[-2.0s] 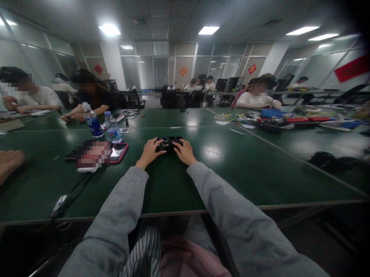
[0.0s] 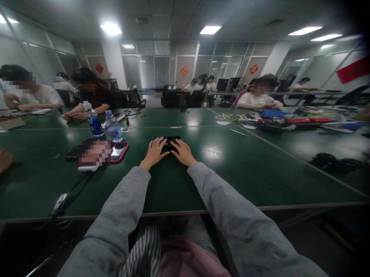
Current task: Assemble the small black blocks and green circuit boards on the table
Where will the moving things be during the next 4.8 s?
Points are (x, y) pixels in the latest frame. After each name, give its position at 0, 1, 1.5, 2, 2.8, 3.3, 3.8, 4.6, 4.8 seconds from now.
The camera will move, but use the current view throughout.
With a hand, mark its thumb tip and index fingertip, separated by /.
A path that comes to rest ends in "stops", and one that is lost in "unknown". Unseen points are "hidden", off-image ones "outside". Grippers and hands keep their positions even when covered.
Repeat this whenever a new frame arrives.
black rectangular block: (177, 139) (181, 143) (180, 143) (183, 143) (186, 143) hidden hidden (302, 178) (302, 178)
left hand: (168, 152)/(167, 141) (152, 148)/(151, 145) stops
right hand: (173, 151)/(172, 142) (180, 147)/(182, 141) (179, 148)/(179, 142) (184, 143)/(188, 138) (185, 147)/(187, 140) unknown

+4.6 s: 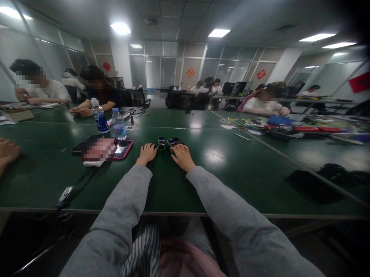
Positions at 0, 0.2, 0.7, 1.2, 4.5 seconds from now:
right hand: (173, 155)/(170, 148) (174, 154)/(171, 148) (178, 150)/(177, 142) (174, 152)/(175, 146) unknown

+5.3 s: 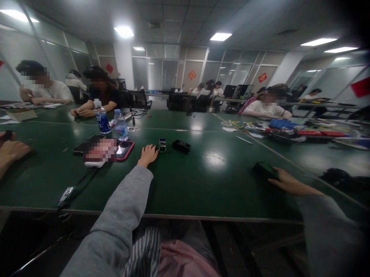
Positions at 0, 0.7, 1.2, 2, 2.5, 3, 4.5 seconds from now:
black block with silver-edged panels: (162, 145) (162, 145) (162, 145) (162, 145) (162, 145) (162, 145) (177, 148)
black rectangular block: (182, 146) (181, 145) (179, 148) (192, 149) hidden hidden hidden
black block with green circuit top: (267, 173) (159, 167) stops
right hand: (263, 174)/(269, 169) (183, 150)/(184, 139) (186, 147)/(186, 147) (193, 153)/(196, 145) unknown

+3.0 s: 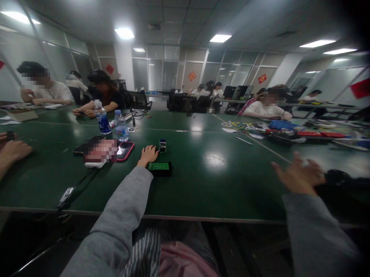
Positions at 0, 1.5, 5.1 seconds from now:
black block with silver-edged panels: (163, 145) (177, 149) hidden
right hand: (256, 156)/(267, 147) (177, 153)/(178, 146) unknown

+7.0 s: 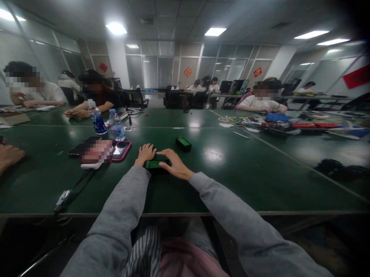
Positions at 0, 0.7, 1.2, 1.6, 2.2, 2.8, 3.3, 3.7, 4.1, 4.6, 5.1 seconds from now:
black block with green circuit top: (157, 165) (168, 151) (168, 149) (170, 147) stops
right hand: (161, 163)/(158, 153) (170, 155)/(171, 148) (170, 156)/(170, 149) (168, 155)/(170, 148) (170, 155)/(172, 148) (171, 155)/(171, 147) (171, 155)/(171, 147) (171, 155)/(172, 146) (172, 154)/(176, 145) (181, 146)/(186, 139) (181, 148)/(188, 145)

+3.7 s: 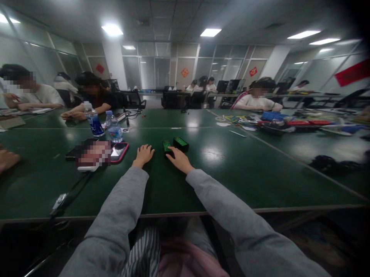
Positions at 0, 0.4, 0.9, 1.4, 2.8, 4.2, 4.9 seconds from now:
black block with green circuit top: (180, 144) (180, 144) (180, 144) (179, 145) (173, 145) stops
left hand: (154, 150)/(151, 147) (153, 150)/(152, 146) (154, 150)/(152, 147) (153, 150)/(151, 146) (169, 153)/(168, 144) (162, 144)/(164, 141) (167, 148)/(168, 145)
right hand: (167, 155)/(169, 147) (168, 154)/(172, 145) (178, 146)/(182, 139) (178, 148)/(185, 145) (174, 151)/(173, 145) (170, 153)/(170, 144) (174, 151)/(173, 145)

